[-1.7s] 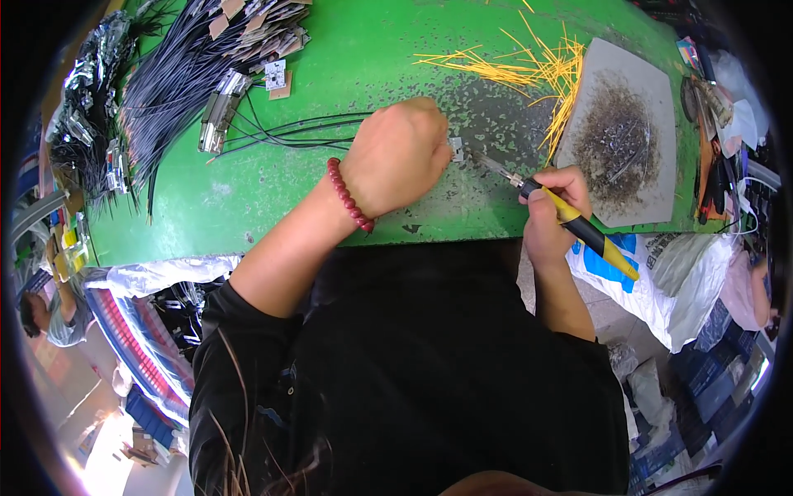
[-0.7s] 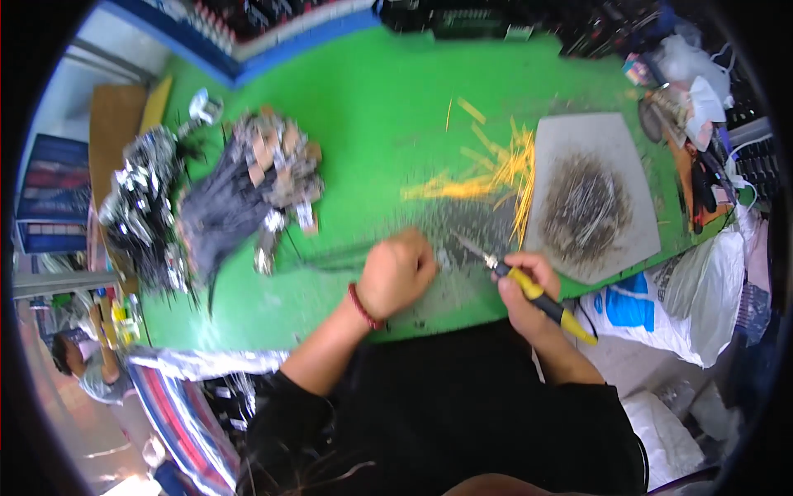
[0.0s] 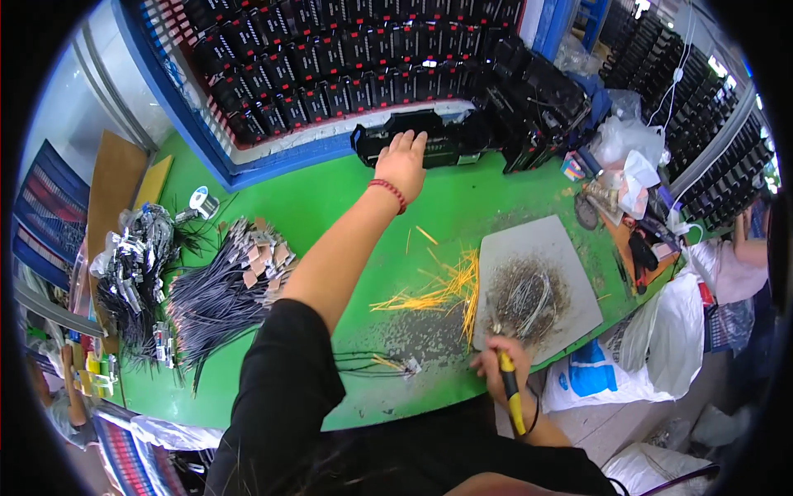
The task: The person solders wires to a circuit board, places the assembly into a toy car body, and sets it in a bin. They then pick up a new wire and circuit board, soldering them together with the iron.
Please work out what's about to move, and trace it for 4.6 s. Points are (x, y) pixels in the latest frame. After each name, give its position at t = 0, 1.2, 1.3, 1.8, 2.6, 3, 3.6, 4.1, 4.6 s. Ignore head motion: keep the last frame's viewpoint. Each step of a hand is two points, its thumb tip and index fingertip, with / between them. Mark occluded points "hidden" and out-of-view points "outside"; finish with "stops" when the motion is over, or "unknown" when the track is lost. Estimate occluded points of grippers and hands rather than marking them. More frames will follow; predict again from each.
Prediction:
yellow and black soldering iron: (507, 370) (496, 296) (510, 297) (489, 315) (477, 332) (435, 356) (445, 357) (446, 362) (432, 366)
black toy car body: (428, 139) (349, 275) (372, 272) (357, 315) (368, 320) stops
left hand: (420, 161)/(423, 138) (425, 359)/(412, 307) (351, 338)/(335, 300) (347, 303)/(344, 299) (391, 349)/(393, 346) (388, 352)/(392, 348) (404, 362)/(401, 358) (396, 357)/(395, 357) (391, 355)/(390, 356)
right hand: (484, 352)/(485, 343) (488, 285)/(477, 266) (501, 286)/(489, 269) (477, 301)/(460, 286) (442, 314)/(451, 299) (415, 346)/(420, 335) (414, 355)/(419, 334) (418, 355)/(421, 342) (421, 368)/(411, 355)

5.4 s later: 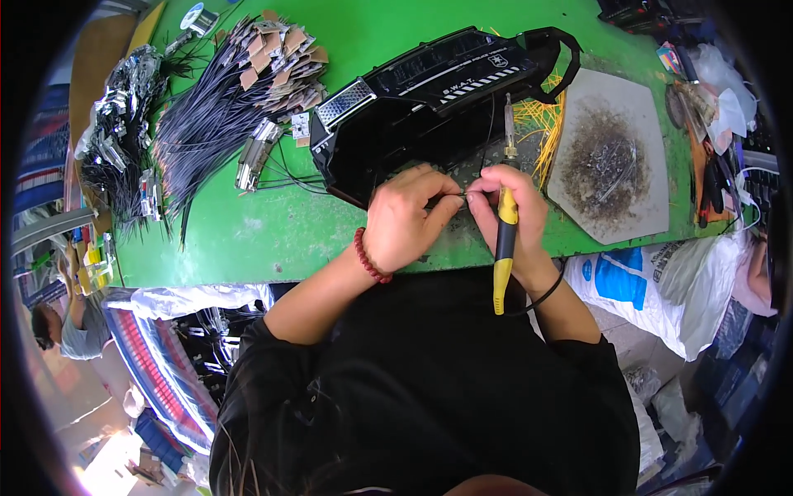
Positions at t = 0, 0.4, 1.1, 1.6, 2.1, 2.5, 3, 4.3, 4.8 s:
yellow and black soldering iron: (508, 208) (516, 215) (519, 207) (521, 225) (517, 223) (533, 220) (507, 209) (478, 212) (485, 215)
left hand: (452, 197)/(450, 194) (453, 198)/(449, 194) (453, 198)/(448, 195) (449, 193)/(446, 191) (452, 196)/(449, 195) (447, 193)/(444, 192) (450, 198)/(446, 196) (438, 198)/(429, 203) (448, 196)/(441, 199)
right hand: (470, 197)/(484, 175) (476, 195)/(488, 185) (480, 193)/(498, 167) (483, 207)/(496, 192) (481, 202)/(489, 188) (488, 196)/(495, 181) (464, 197)/(480, 168) (461, 210)/(454, 183) (466, 210)/(464, 181)

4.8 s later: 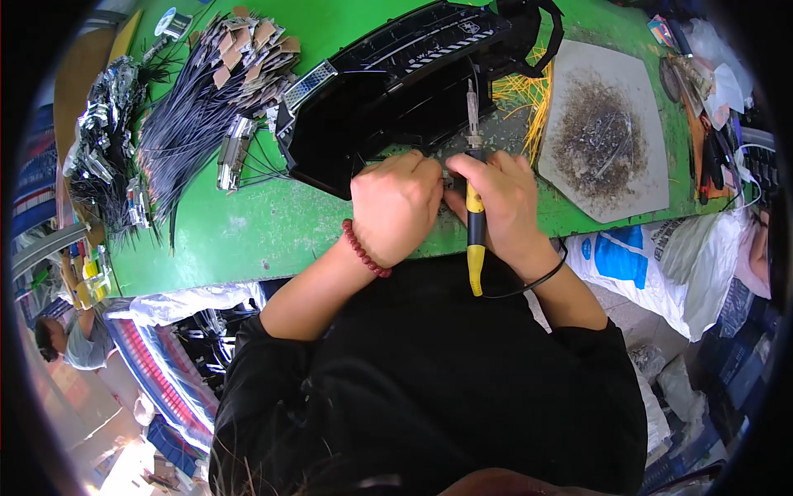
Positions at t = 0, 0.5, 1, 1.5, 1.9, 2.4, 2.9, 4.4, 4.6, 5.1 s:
yellow and black soldering iron: (475, 196) (614, 225) (657, 239) (645, 246) (647, 248) (552, 221) (547, 215) (545, 217) stops
right hand: (455, 192)/(450, 161) (618, 234)/(598, 168) (643, 213)/(646, 207) (633, 224)/(635, 216) (638, 231)/(641, 223) (529, 208)/(531, 199) (522, 202)/(523, 193) (515, 207)/(522, 193) stops

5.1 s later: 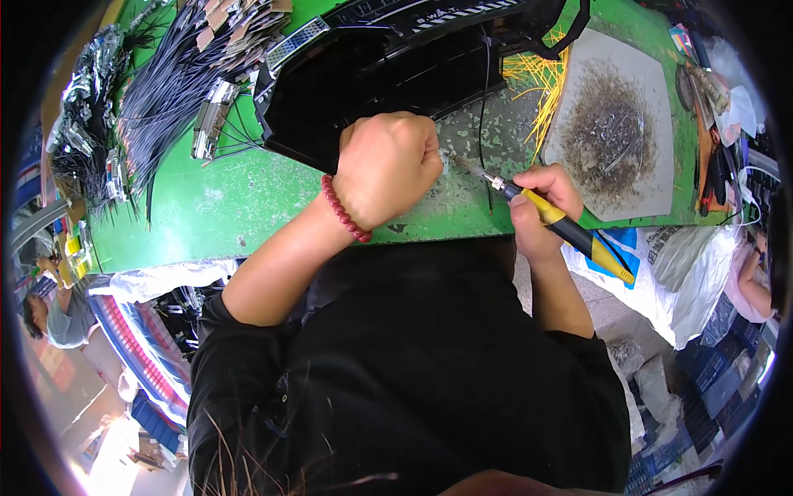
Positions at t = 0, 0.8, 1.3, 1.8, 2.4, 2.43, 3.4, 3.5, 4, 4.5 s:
yellow and black soldering iron: (543, 211) (539, 209) (507, 191) (474, 199) (519, 208) (524, 210) (538, 211) (536, 210) (519, 202) (473, 206)
right hand: (511, 194)/(519, 183) (512, 197)/(520, 182) (482, 187)/(476, 178) (466, 200)/(456, 192) (486, 224)/(492, 163) (497, 224)/(502, 160) (506, 194)/(511, 181) (507, 193)/(511, 182) (480, 201)/(481, 188) (464, 202)/(449, 192)

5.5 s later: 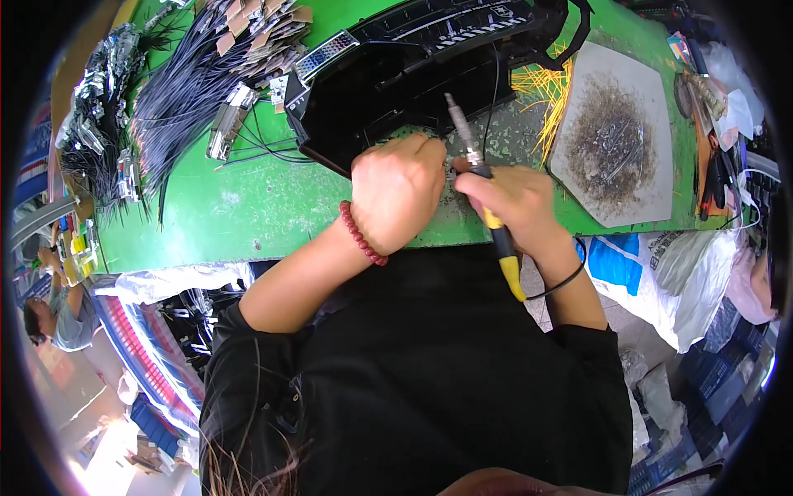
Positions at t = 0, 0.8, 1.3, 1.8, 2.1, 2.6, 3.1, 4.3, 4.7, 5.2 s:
yellow and black soldering iron: (487, 201) (649, 263) (647, 258) (547, 214) (543, 214) (541, 214) (556, 218) (545, 178) (532, 163) (543, 217)
small circuit board with wires: hidden (453, 169) (452, 168) (451, 168) (451, 168) (451, 169) (451, 168) (469, 167) (467, 165) (477, 159)
left hand: (437, 165)/(433, 165) (429, 163)/(426, 166) (432, 162)/(429, 163) (435, 163)/(431, 167) (438, 162)/(431, 167) (436, 162)/(429, 168) (436, 163)/(429, 169) (447, 183)/(448, 165) (448, 174)/(445, 164) (456, 174)/(463, 167)
right hand: (474, 197)/(459, 183) (641, 238)/(646, 230) (641, 238)/(644, 230) (517, 203)/(521, 187) (509, 206)/(517, 190) (509, 206)/(513, 188) (524, 206)/(531, 188) (496, 150)/(523, 126) (502, 132)/(522, 111) (501, 191)/(529, 163)

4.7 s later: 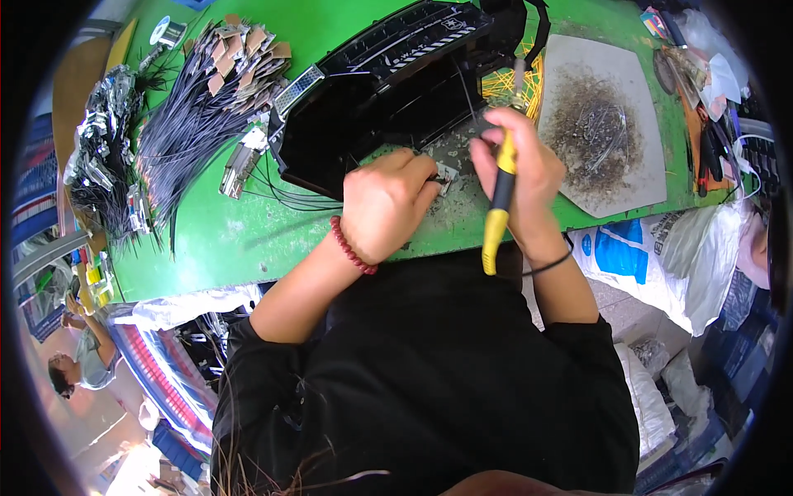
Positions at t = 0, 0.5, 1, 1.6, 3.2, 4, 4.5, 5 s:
yellow and black soldering iron: (507, 164) (525, 215) (537, 218) (537, 215) (546, 234) (541, 236) stops
left hand: (430, 186)/(426, 176) (436, 184)/(440, 177) (454, 199)/(450, 193) (461, 208)/(455, 200) (439, 182)/(436, 178) (437, 180)/(437, 176) stops
right hand: (476, 138)/(488, 115) (482, 195)/(503, 164) (483, 201)/(513, 165) (477, 218)/(514, 171) (516, 228)/(529, 211) (511, 229)/(525, 211) stops

